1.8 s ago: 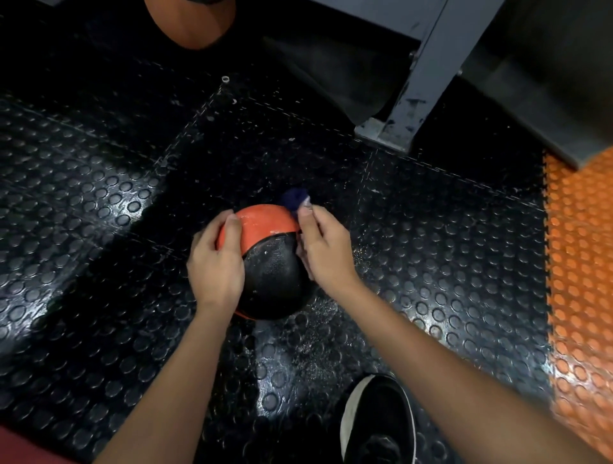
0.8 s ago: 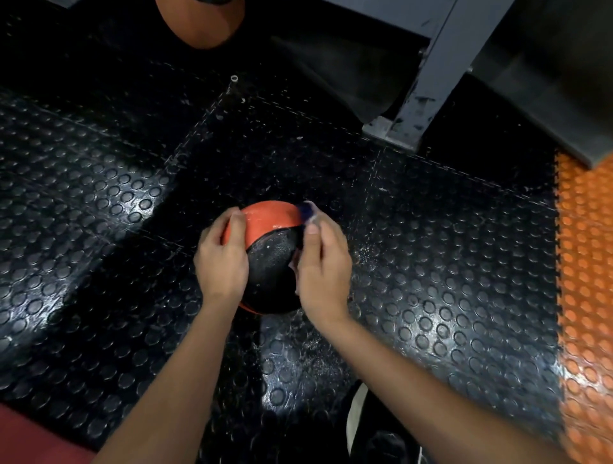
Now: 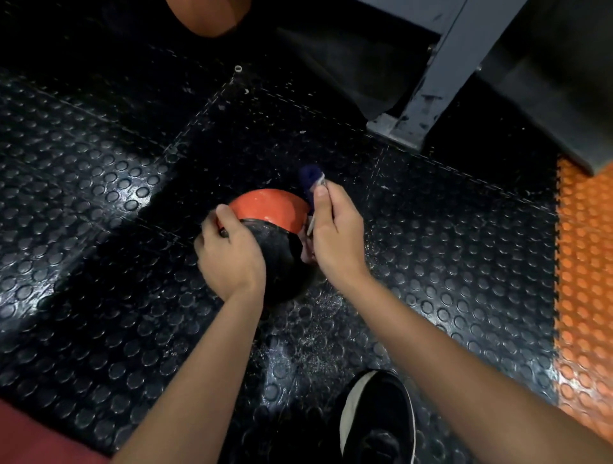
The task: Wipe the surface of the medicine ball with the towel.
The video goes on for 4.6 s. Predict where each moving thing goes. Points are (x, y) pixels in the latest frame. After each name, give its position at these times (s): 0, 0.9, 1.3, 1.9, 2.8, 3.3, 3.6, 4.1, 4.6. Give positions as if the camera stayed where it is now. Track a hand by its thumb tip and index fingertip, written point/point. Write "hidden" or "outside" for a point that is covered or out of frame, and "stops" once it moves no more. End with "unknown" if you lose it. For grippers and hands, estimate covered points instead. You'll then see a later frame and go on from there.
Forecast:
orange and black medicine ball: (265, 245) (279, 251) (275, 255) (277, 257) (281, 257) (277, 254) (279, 254) (283, 257) (280, 248)
dark blue patterned towel: (310, 196) (330, 216) (317, 211) (334, 268) (303, 210) (291, 209) (336, 259) (339, 237) (335, 212)
left hand: (214, 205)/(211, 207) (250, 202)/(248, 193) (245, 207)/(246, 198) (250, 208)/(251, 197) (226, 220)/(225, 218) (221, 213)/(227, 216) (223, 207)/(236, 213) (244, 202)/(248, 203) (232, 212)/(228, 205)
right hand: (323, 189)/(306, 194) (334, 205)/(322, 229) (326, 202)/(308, 207) (335, 237)/(321, 237) (307, 199)/(296, 205) (304, 202)/(290, 206) (338, 243)/(318, 249) (337, 215)/(315, 234) (342, 211)/(323, 218)

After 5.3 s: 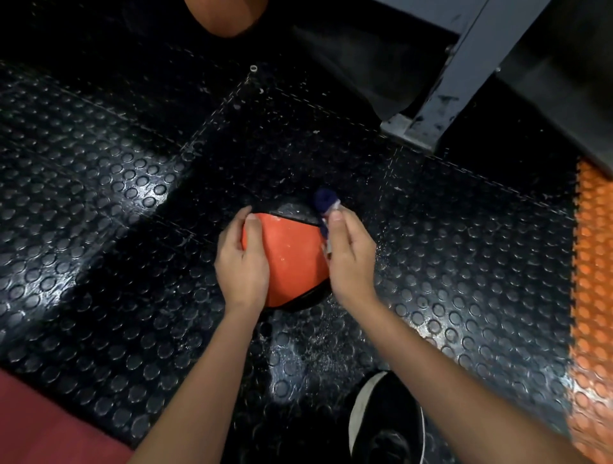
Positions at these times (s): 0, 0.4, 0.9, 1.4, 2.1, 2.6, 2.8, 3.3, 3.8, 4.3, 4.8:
orange and black medicine ball: (289, 255) (289, 249) (293, 251) (294, 256) (286, 261) (295, 256) (301, 255) (292, 260) (285, 260) (288, 260) (277, 257)
dark blue patterned towel: (327, 210) (323, 202) (347, 253) (331, 318) (325, 225) (351, 232) (357, 233) (350, 242) (343, 245) (340, 272) (334, 244)
left hand: (248, 214)/(250, 204) (246, 206)/(250, 198) (249, 203)/(249, 202) (257, 185)/(249, 206) (268, 200)/(260, 202) (293, 190)/(276, 193) (308, 191)/(286, 194) (269, 199)/(252, 206) (268, 207)/(242, 208) (272, 204)/(245, 205) (251, 200)/(234, 208)
right hand: (337, 210)/(317, 216) (329, 207)/(311, 206) (347, 229)/(329, 240) (343, 283)/(319, 289) (332, 229)/(322, 212) (356, 223)/(334, 239) (358, 225)/(340, 237) (352, 225)/(332, 230) (348, 230)/(340, 233) (346, 253)/(332, 243) (337, 233)/(332, 250)

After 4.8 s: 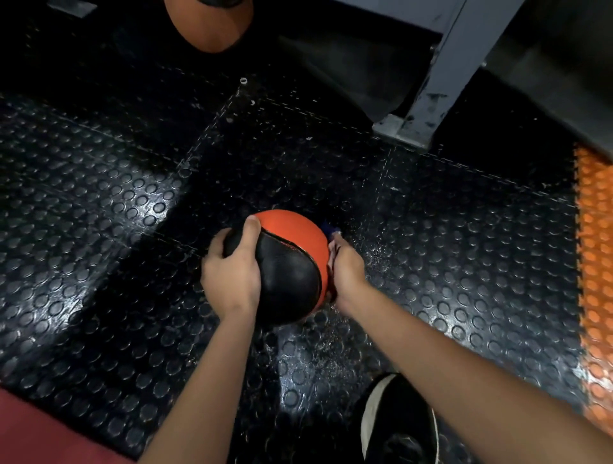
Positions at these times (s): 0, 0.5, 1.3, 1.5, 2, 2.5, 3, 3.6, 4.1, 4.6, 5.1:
orange and black medicine ball: (276, 268) (288, 262) (275, 260) (272, 268) (281, 272) (281, 271) (277, 270) (285, 274) (279, 273) stops
dark blue patterned towel: (332, 251) (341, 276) (317, 238) (329, 256) (319, 214) (352, 261) (343, 265) (340, 281) (335, 260) (336, 269) (332, 252)
left hand: (246, 214)/(231, 223) (279, 198)/(254, 204) (246, 203)/(235, 216) (242, 213)/(235, 223) (267, 219)/(251, 216) (265, 217)/(251, 214) (260, 216)/(250, 216) (273, 224)/(256, 216) (261, 226)/(249, 219) (263, 229)/(250, 220) (274, 235)/(259, 219)
right hand: (335, 240)/(330, 257) (347, 260)/(341, 271) (329, 223)/(311, 242) (336, 245)/(323, 268) (330, 206)/(311, 223) (354, 232)/(337, 246) (375, 237)/(336, 238) (336, 247)/(311, 256) (335, 244)/(312, 250) (338, 252)/(312, 257) (335, 241)/(317, 244)

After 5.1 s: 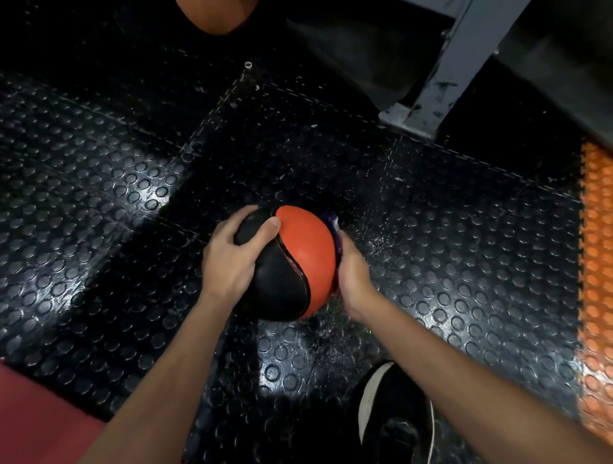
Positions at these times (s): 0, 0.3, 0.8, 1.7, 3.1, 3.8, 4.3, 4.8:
dark blue patterned towel: (335, 239) (343, 252) (300, 223) (333, 228) (333, 237) (298, 229) (312, 226) (343, 266)
left hand: (279, 219)/(264, 204) (271, 198)/(249, 196) (236, 210)/(238, 212) (258, 200)/(256, 200) (235, 210)/(234, 212) (223, 214)/(235, 224) (237, 209)/(235, 214) (262, 200)/(262, 201)
right hand: (339, 228)/(320, 231) (347, 236)/(326, 245) (312, 208)/(299, 200) (341, 217)/(323, 214) (334, 219)/(314, 225) (308, 226)/(295, 207) (325, 213)/(306, 208) (336, 234)/(318, 249)

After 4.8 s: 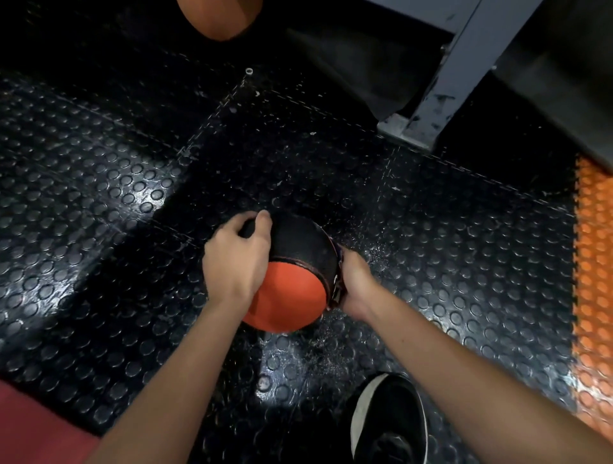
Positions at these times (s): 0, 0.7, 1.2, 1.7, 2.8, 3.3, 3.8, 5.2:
orange and black medicine ball: (285, 273) (284, 277) (286, 277) (282, 283) (278, 262) (274, 254) stops
dark blue patterned towel: (338, 276) (335, 273) (337, 255) (340, 278) (327, 236) (318, 223) (310, 220) (305, 235)
left hand: (259, 207)/(258, 208) (245, 219)/(260, 210) (255, 217)/(264, 211) (248, 217)/(245, 237) (241, 207)/(241, 202) (233, 200)/(233, 202) stops
right hand: (332, 243)/(313, 258) (332, 240)/(310, 249) (331, 232)/(311, 238) (331, 254)/(308, 251) (332, 224)/(318, 218) (319, 212)/(306, 208) (314, 212)/(304, 207) (314, 224)/(308, 209)

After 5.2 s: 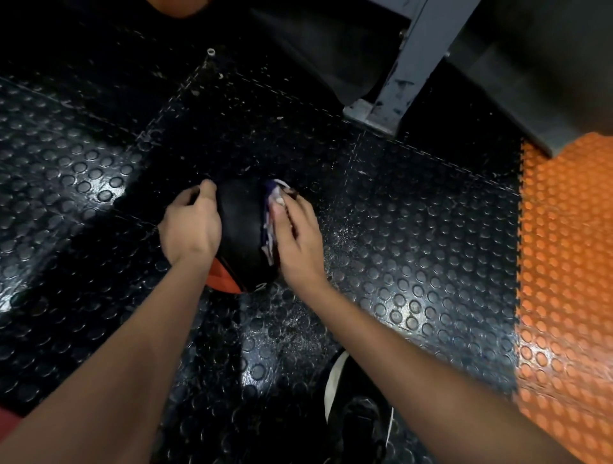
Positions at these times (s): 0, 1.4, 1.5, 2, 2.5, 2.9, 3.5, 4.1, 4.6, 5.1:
orange and black medicine ball: (243, 236) (240, 238) (246, 234) (246, 233) (249, 233) (242, 239) (244, 240) (232, 243) (226, 248) (227, 248)
dark blue patterned towel: (273, 216) (261, 206) (265, 201) (258, 198) (289, 206) (289, 212) (296, 222) (288, 220) (282, 224) (284, 228)
left hand: (201, 179)/(202, 183) (194, 183)/(199, 190) (197, 180)/(201, 187) (192, 183)/(198, 192) (202, 178)/(205, 187) (195, 185)/(202, 190) (199, 183)/(203, 187) (190, 188)/(200, 193) (184, 197)/(192, 199) (181, 199)/(190, 199)
right hand: (281, 205)/(276, 191) (264, 188)/(254, 182) (268, 183)/(257, 181) (260, 178)/(249, 175) (280, 185)/(264, 189) (289, 194)/(274, 194) (288, 197)/(270, 208) (276, 193)/(258, 205) (268, 197)/(250, 200) (269, 203)/(254, 216)

